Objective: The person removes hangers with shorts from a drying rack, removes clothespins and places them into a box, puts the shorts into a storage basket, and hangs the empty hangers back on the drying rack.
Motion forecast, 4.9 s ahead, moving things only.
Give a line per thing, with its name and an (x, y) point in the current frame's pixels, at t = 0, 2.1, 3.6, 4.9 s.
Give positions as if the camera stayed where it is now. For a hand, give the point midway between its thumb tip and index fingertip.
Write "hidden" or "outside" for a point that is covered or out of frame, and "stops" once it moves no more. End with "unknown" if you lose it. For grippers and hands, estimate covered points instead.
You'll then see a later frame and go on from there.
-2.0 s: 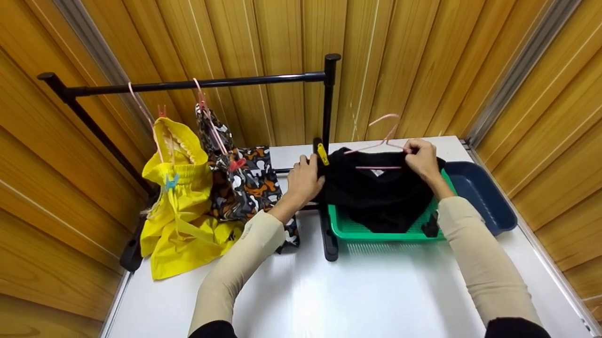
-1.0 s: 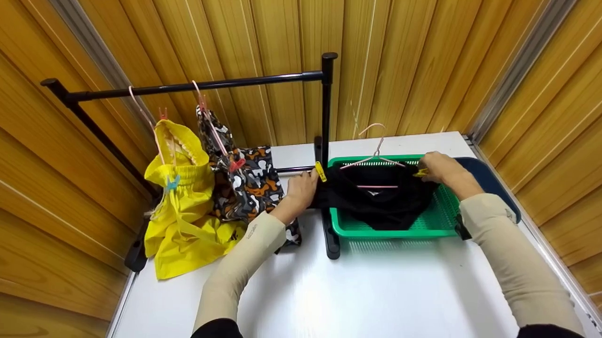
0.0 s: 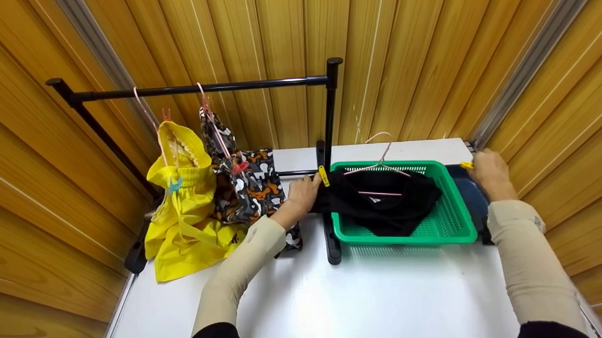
yellow clothespin: (467, 165) (488, 211) stops
right hand: (479, 170) (449, 194) (329, 183) (335, 177)

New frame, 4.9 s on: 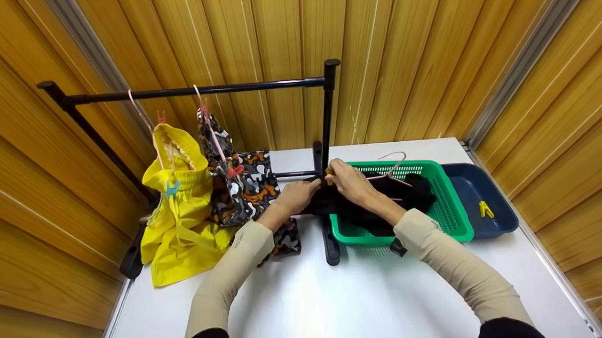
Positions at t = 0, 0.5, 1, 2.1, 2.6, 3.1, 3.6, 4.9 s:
pink wire hanger: (388, 177) (388, 177) (388, 177) (388, 177) (388, 177) (388, 177) (388, 177) (381, 154)
yellow clothespin: (328, 177) (358, 131) (442, 139) hidden hidden hidden hidden (476, 208)
left hand: (323, 191) (323, 191) (322, 191) (323, 191) (323, 191) (323, 190) (323, 190) (331, 173)
right hand: (333, 178) (362, 133) (449, 144) unknown

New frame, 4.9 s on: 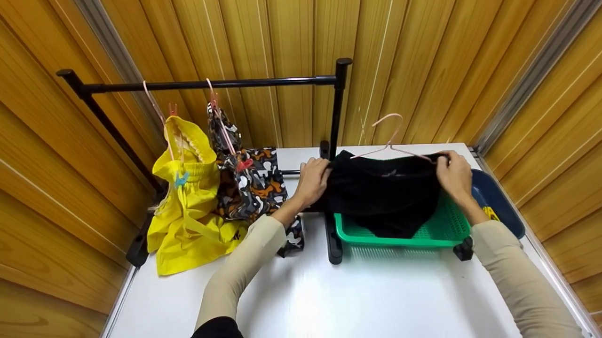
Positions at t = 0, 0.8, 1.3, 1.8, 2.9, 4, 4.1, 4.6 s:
black shorts: (384, 192) (393, 193) (383, 197) (377, 201) (381, 203) (389, 205) stops
pink wire hanger: (388, 154) hidden hidden (406, 162) (423, 188) (424, 171) (421, 173) (418, 183)
left hand: (337, 172) (341, 175) (347, 174) (353, 176) (342, 188) (384, 221) (382, 225) (334, 169)

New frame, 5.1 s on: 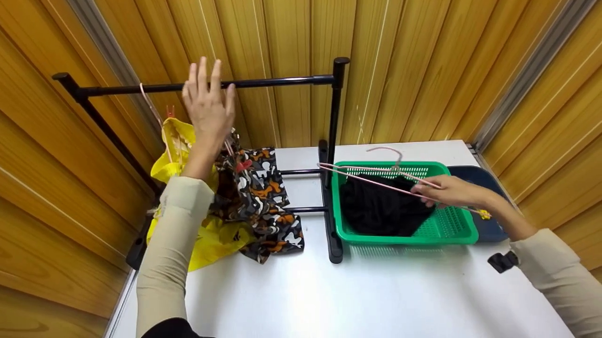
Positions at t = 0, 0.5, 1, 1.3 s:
pink wire hanger: (390, 175) (335, 156) (292, 128) (283, 128)
right hand: (420, 194) (355, 183) (308, 158) (293, 163)

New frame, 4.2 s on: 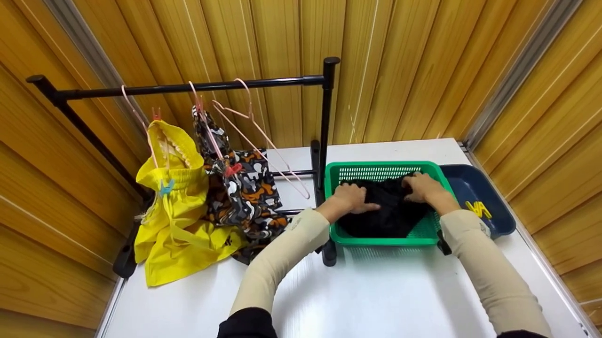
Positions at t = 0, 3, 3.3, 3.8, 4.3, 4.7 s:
left hand: (376, 201) (364, 201) (359, 197) (206, 84) (180, 80) (180, 81)

